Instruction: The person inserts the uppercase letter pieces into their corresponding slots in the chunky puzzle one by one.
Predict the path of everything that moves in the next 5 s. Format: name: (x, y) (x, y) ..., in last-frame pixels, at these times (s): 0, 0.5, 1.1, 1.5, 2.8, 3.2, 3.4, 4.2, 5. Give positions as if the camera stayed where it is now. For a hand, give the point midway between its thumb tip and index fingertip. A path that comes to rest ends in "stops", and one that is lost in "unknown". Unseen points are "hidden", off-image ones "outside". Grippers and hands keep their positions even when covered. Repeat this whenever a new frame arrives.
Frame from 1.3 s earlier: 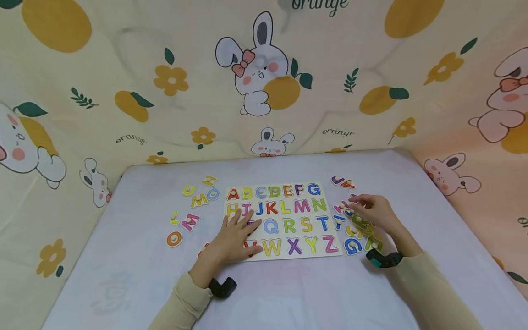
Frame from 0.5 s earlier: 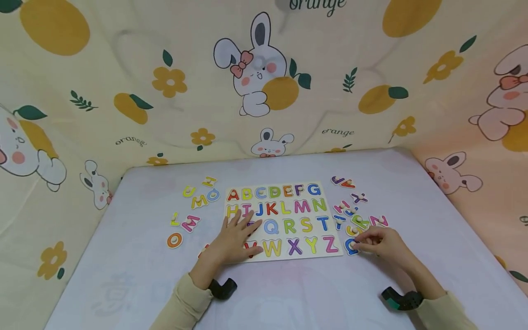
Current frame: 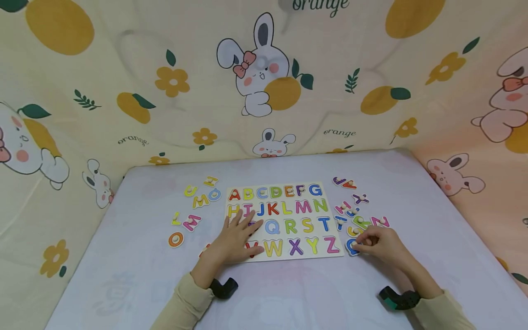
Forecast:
blue letter G piece: (353, 247) (343, 217) (317, 192) stops
right hand: (358, 245) (348, 217) (325, 193) (320, 189) (321, 202) (314, 220) (311, 227) (308, 230) unknown

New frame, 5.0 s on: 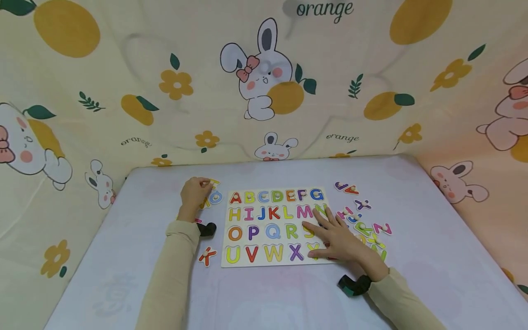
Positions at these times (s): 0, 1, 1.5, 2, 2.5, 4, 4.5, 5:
yellow letter H piece: (213, 183) (211, 186) (220, 199) (231, 212) stops
left hand: (215, 183) (213, 185) (223, 199) (232, 212) (238, 216) (242, 218) (271, 241) (279, 253)

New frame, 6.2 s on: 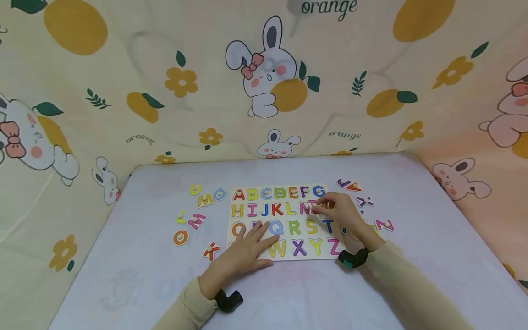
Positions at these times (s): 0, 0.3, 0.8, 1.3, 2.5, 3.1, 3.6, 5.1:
pink letter I piece: (312, 208) (296, 208) (269, 211) (252, 210) stops
right hand: (319, 208) (302, 207) (275, 212) (258, 209) (257, 212) (285, 210) (327, 204) (362, 215)

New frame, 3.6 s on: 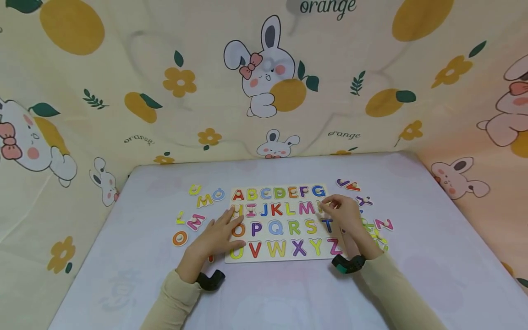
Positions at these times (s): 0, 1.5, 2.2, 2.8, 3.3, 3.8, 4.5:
blue letter J piece: hidden (355, 215) (334, 210) (294, 210) (272, 209) (263, 209) (263, 210)
right hand: (326, 204) (362, 214) (340, 210) (300, 210) (277, 209) (267, 208) (269, 209)

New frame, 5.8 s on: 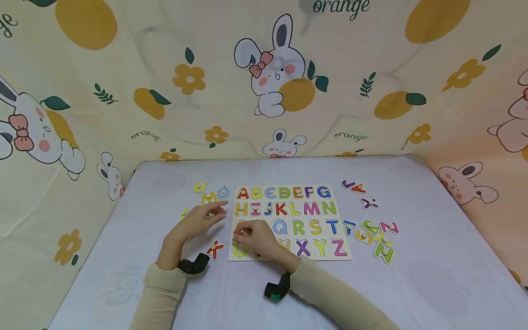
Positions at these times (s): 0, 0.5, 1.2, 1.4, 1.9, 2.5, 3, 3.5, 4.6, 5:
red letter K piece: (214, 249) (214, 249) (214, 250) (213, 250) (222, 240) (258, 223) (278, 213) (281, 209) stops
left hand: (231, 210) (218, 205) (215, 204) (215, 205) (220, 206) (242, 213) (261, 231) stops
right hand: (239, 236) (220, 248) (218, 247) (218, 247) (224, 238) (260, 224) (279, 213) (284, 208) (299, 211) (326, 215)

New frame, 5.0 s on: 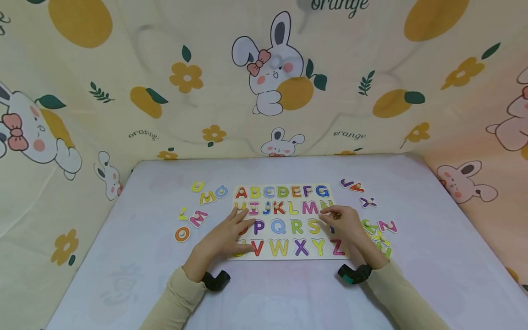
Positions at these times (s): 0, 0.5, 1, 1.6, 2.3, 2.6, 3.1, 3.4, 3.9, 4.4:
yellow letter L piece: (183, 214) (183, 214) (183, 214) (182, 214) (183, 215) (186, 213) (206, 209) (233, 209) (258, 209) (282, 211)
left hand: (259, 234) (258, 234) (234, 219) (189, 214) (186, 214) (187, 211) (210, 208) (235, 208) (260, 207) (283, 209)
right hand: (325, 215) (327, 218) (335, 220) (333, 230) stops

